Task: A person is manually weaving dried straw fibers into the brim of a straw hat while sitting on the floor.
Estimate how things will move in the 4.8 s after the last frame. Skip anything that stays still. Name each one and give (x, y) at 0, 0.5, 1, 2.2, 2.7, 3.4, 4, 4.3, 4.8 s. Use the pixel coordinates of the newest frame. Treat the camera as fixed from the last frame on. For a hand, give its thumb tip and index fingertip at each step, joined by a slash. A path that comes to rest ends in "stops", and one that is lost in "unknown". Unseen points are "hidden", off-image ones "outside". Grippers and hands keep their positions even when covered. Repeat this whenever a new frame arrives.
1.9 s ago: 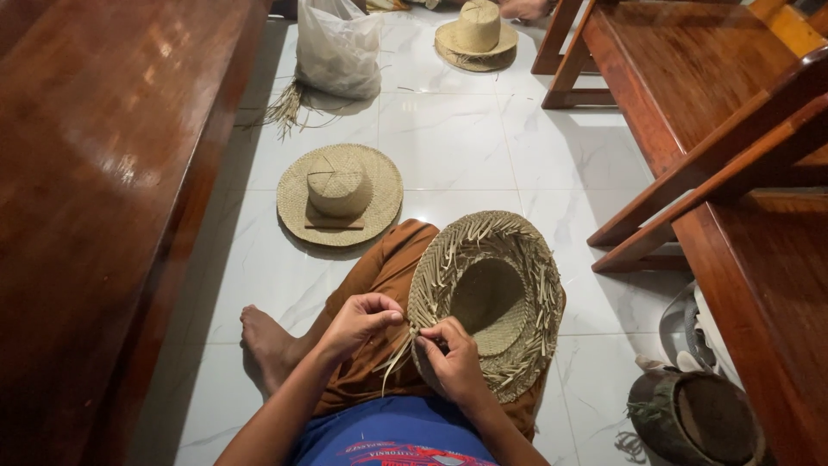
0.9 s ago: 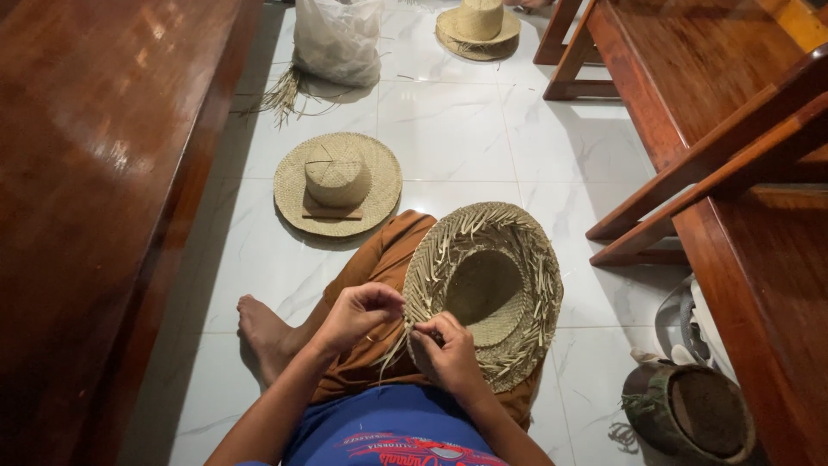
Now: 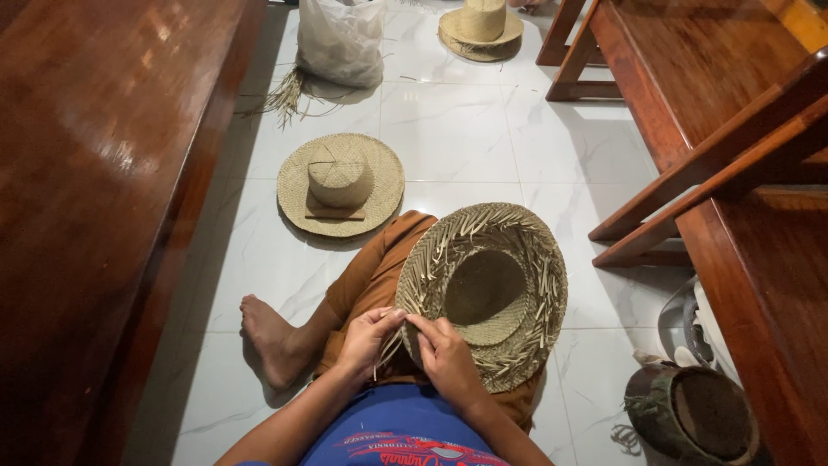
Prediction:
right hand: (422, 339)/(409, 314) (450, 358)/(426, 333) (434, 335)/(425, 321) (437, 346)/(425, 325) (438, 347)/(422, 330) (423, 335)/(425, 328) stops

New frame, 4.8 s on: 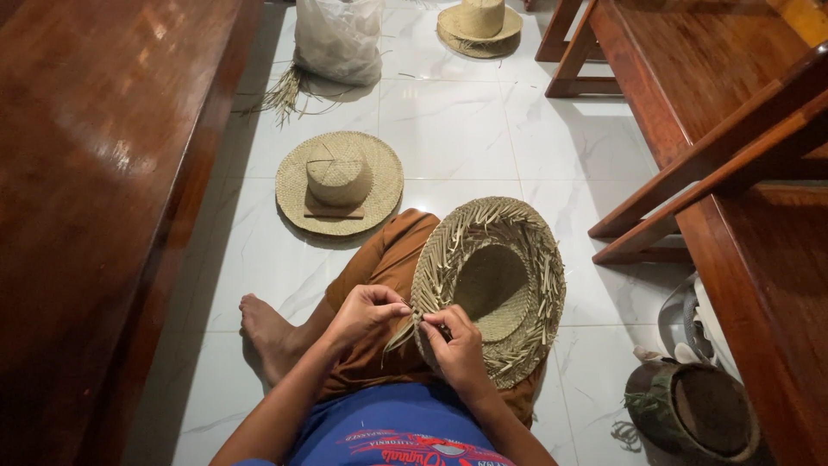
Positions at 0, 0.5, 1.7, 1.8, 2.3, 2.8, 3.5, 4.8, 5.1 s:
unfinished straw hat with loose fiber ends: (489, 291) (489, 291) (486, 287) (484, 286) (481, 287) (482, 288) (483, 286) (500, 230) (501, 236)
left hand: (407, 310)/(403, 312) (404, 309)/(406, 308) (407, 317)/(410, 299) (405, 309)/(408, 309) (394, 296)/(397, 297) (395, 299)/(397, 304) (394, 296)/(399, 301) (406, 255)/(405, 252) (407, 262)/(406, 260)
right hand: (422, 328)/(426, 322) (422, 329)/(424, 323) (425, 329)/(419, 312) (427, 330)/(418, 309) (454, 349)/(432, 322) (453, 327)/(445, 308) (435, 339)/(416, 316) (442, 294)/(435, 285) (436, 297)/(431, 291)

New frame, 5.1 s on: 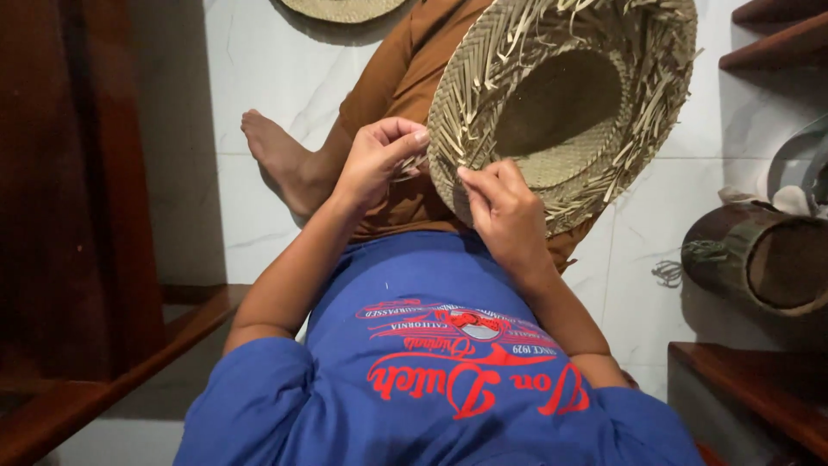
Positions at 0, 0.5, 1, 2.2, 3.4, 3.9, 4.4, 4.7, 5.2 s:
unfinished straw hat with loose fiber ends: (560, 100) (548, 130) (536, 154) (529, 159) stops
left hand: (429, 137)/(426, 136) (431, 171)/(425, 164) (423, 200)/(425, 181) (417, 205)/(415, 201) (433, 195)/(425, 166) (426, 180)/(422, 173) stops
right hand: (464, 184)/(459, 175) (460, 206)/(453, 198) (449, 216)/(442, 211) (441, 213)/(446, 207) (440, 208)/(444, 202) (465, 225)/(444, 203) (466, 221)/(454, 208) (462, 215)/(452, 203) (455, 219)/(448, 207)

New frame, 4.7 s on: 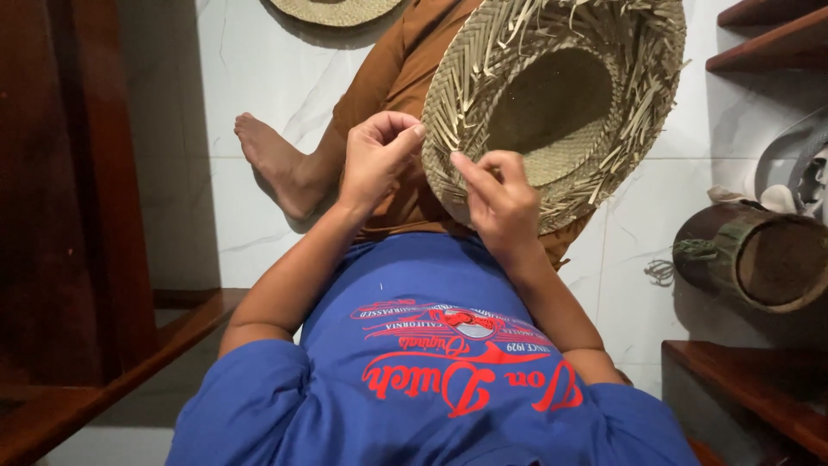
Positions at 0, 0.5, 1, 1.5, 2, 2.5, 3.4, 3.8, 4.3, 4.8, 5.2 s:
left hand: (431, 134)/(425, 124) (432, 135)/(424, 122) (436, 134)/(430, 123) (430, 149)/(430, 125) (413, 134)/(419, 117) (418, 154)/(428, 153) (425, 154)/(422, 141) (430, 151)/(427, 138) (427, 147)/(424, 139) (428, 148)/(423, 135) (429, 146)/(424, 131)
right hand: (472, 172)/(461, 157) (464, 176)/(455, 162) (463, 169)/(449, 157) (451, 166)/(441, 156) (448, 163)/(447, 155) stops

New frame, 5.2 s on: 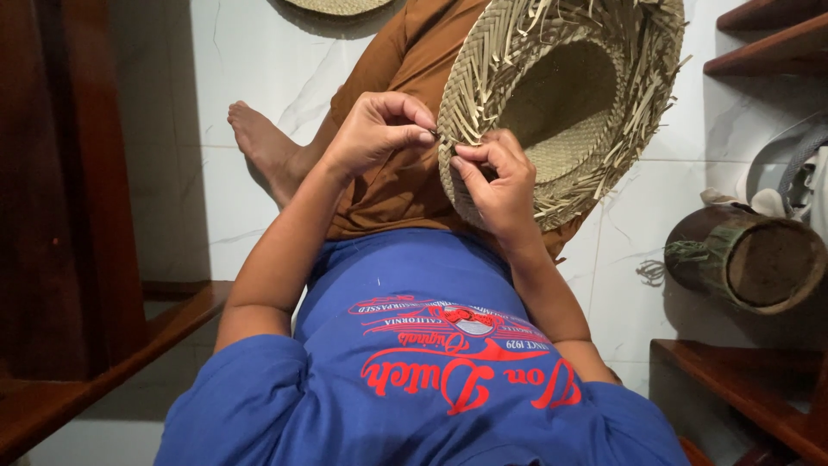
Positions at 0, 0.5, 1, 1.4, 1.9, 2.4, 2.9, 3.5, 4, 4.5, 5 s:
left hand: (434, 140)/(429, 124) (437, 140)/(428, 122) (425, 138)/(419, 125) (427, 139)/(422, 117) (432, 137)/(430, 130) (432, 148)/(431, 139) (428, 141)/(429, 134) (429, 150)/(428, 141) (418, 144)/(419, 138) (438, 129)/(431, 125) (432, 124)/(426, 117)
right hand: (451, 160)/(457, 151) (449, 161)/(456, 149) (454, 164)/(458, 154) (453, 163)/(458, 154) (450, 158)/(456, 148) (450, 172)/(458, 160) (458, 166)/(461, 160) (460, 172)/(468, 168) (447, 168)/(451, 157) (445, 154)/(440, 140) (458, 169)/(431, 133)

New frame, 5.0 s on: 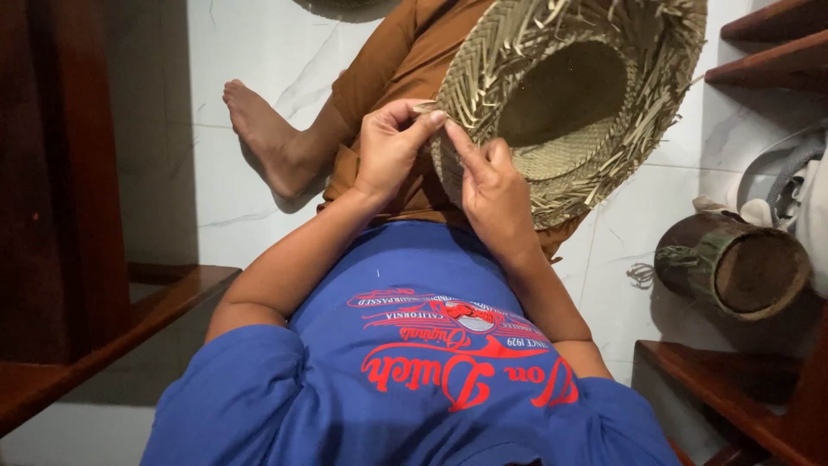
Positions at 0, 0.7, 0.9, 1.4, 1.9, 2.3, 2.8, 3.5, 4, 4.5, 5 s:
left hand: (447, 117)/(440, 109) (423, 105)/(418, 118) (419, 106)/(416, 123) (424, 112)/(424, 112) (430, 124)/(427, 113) (427, 133)/(430, 110) (425, 126)/(429, 104) (423, 139)/(429, 138) (430, 132)/(431, 131) (430, 127)/(431, 120) (429, 119)/(430, 115)
right hand: (471, 166)/(446, 127) (479, 186)/(479, 168) (471, 156)/(462, 140) (464, 168)/(451, 144) (458, 159)/(451, 150) (454, 158)/(448, 148) (450, 155)/(454, 151) (454, 159)/(461, 154) (455, 155)/(461, 153) (454, 156)/(459, 149) (457, 144)/(452, 124)

